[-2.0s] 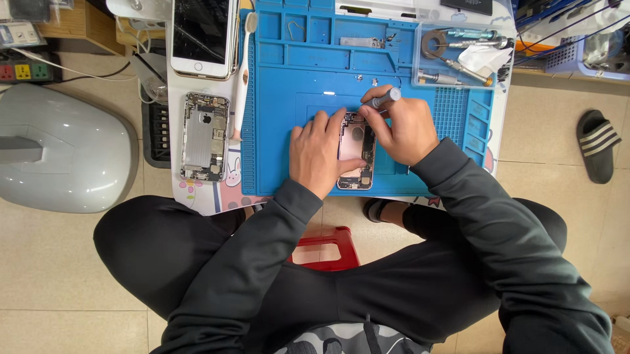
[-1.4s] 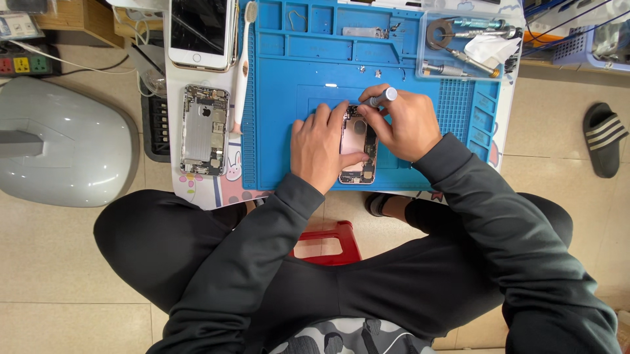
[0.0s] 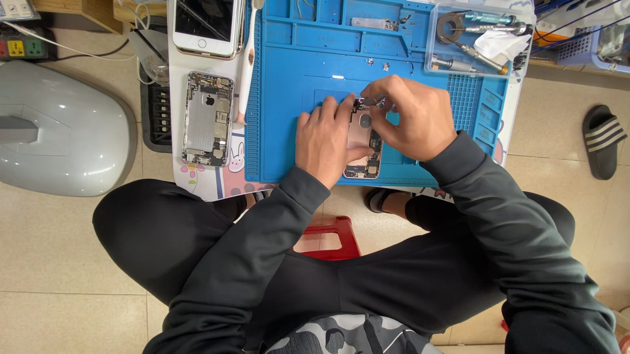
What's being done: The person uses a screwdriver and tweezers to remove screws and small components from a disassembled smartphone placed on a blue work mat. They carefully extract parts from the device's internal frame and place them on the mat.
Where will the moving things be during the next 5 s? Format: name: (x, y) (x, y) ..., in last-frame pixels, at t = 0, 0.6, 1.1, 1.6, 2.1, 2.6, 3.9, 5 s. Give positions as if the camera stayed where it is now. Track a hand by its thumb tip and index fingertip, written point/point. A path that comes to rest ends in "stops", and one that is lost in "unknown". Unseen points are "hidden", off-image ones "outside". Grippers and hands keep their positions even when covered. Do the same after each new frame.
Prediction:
silver precision screwdriver: (375, 101) (374, 101) (374, 100) (383, 96) (394, 91) (405, 86) (491, 50) (491, 50)
right hand: (373, 105)/(369, 95) (369, 100)/(372, 93) (382, 101)/(375, 87) (379, 95)/(372, 87) (382, 93)/(373, 85) (420, 73)/(411, 66) (443, 90)/(447, 92) (433, 124)/(429, 114)

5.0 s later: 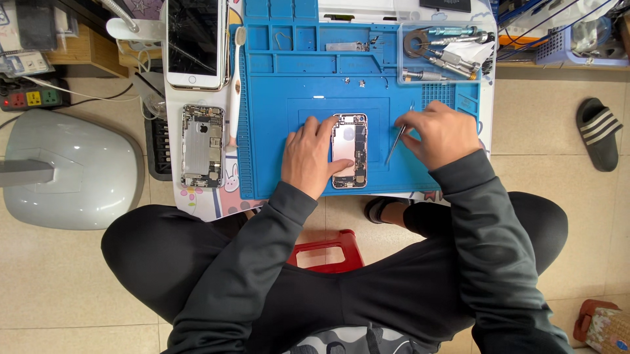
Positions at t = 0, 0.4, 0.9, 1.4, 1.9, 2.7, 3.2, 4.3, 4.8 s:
metal tweezers: (396, 144) (386, 103) (363, 112) (366, 112) (361, 115) stops
right hand: (410, 131)/(405, 123) (379, 110)/(383, 112) (357, 117)/(359, 116) (355, 116)/(356, 116) stops

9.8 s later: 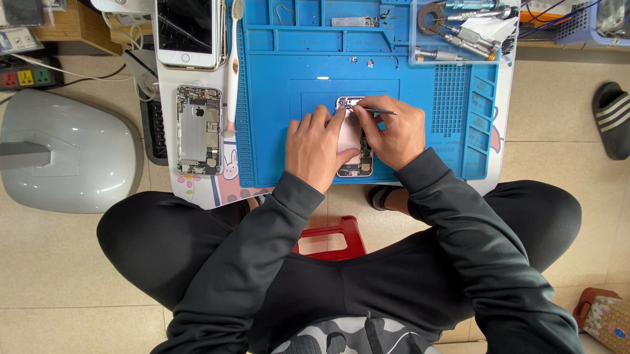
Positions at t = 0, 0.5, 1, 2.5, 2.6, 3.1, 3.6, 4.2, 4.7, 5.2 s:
metal tweezers: (373, 110) (375, 108) (429, 76) (402, 87) (403, 86) (403, 90) (402, 90) (395, 86) (344, 68) (343, 72)
left hand: (355, 154)/(342, 112) (355, 154)/(342, 112) (355, 153)/(341, 110) (356, 154)/(343, 111) (356, 153)/(342, 111) (357, 153)/(343, 111) (356, 153)/(342, 110) (355, 156)/(341, 111) (354, 157)/(339, 121) (353, 157)/(338, 126)
right hand: (358, 105)/(359, 104) (359, 104)/(360, 104) (408, 70)/(406, 78) (387, 82)/(388, 86) (387, 82)/(388, 86) (387, 86)/(388, 90) (386, 86)/(387, 91) (375, 80)/(372, 87) (331, 64)/(326, 66) (329, 67)/(326, 68)

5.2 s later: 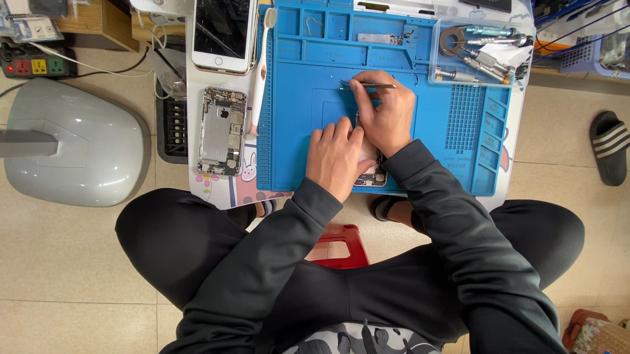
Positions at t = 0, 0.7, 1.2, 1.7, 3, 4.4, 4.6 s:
metal tweezers: (369, 86) hidden hidden hidden (495, 172) (445, 121) (445, 121)
left hand: (369, 167)/(357, 136) (372, 163)/(360, 123) stops
right hand: (356, 80)/(354, 80) outside unknown

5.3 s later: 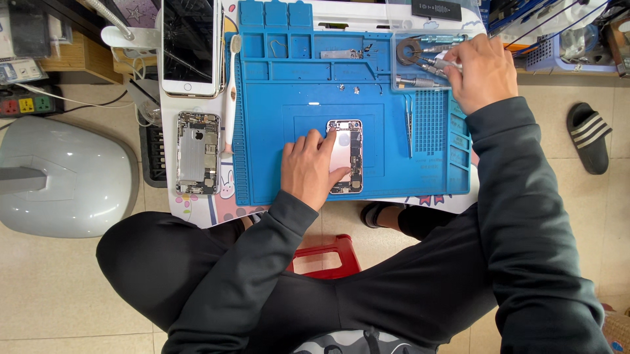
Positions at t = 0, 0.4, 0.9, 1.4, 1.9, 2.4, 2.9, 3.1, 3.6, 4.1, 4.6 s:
silver precision screwdriver: (445, 65) (466, 51) (389, 101) (358, 110) (354, 112) (354, 111) (347, 110) (346, 114) (341, 116) hidden hidden
right hand: (449, 66)/(453, 58) (462, 54)/(469, 45) (381, 108)/(382, 99) (350, 115)/(350, 106) (348, 117)/(346, 106) (346, 119)/(345, 110) (343, 119)/(344, 100) (347, 118)/(340, 105) (348, 109)/(340, 97) (342, 108)/(344, 105) (340, 109)/(342, 99)

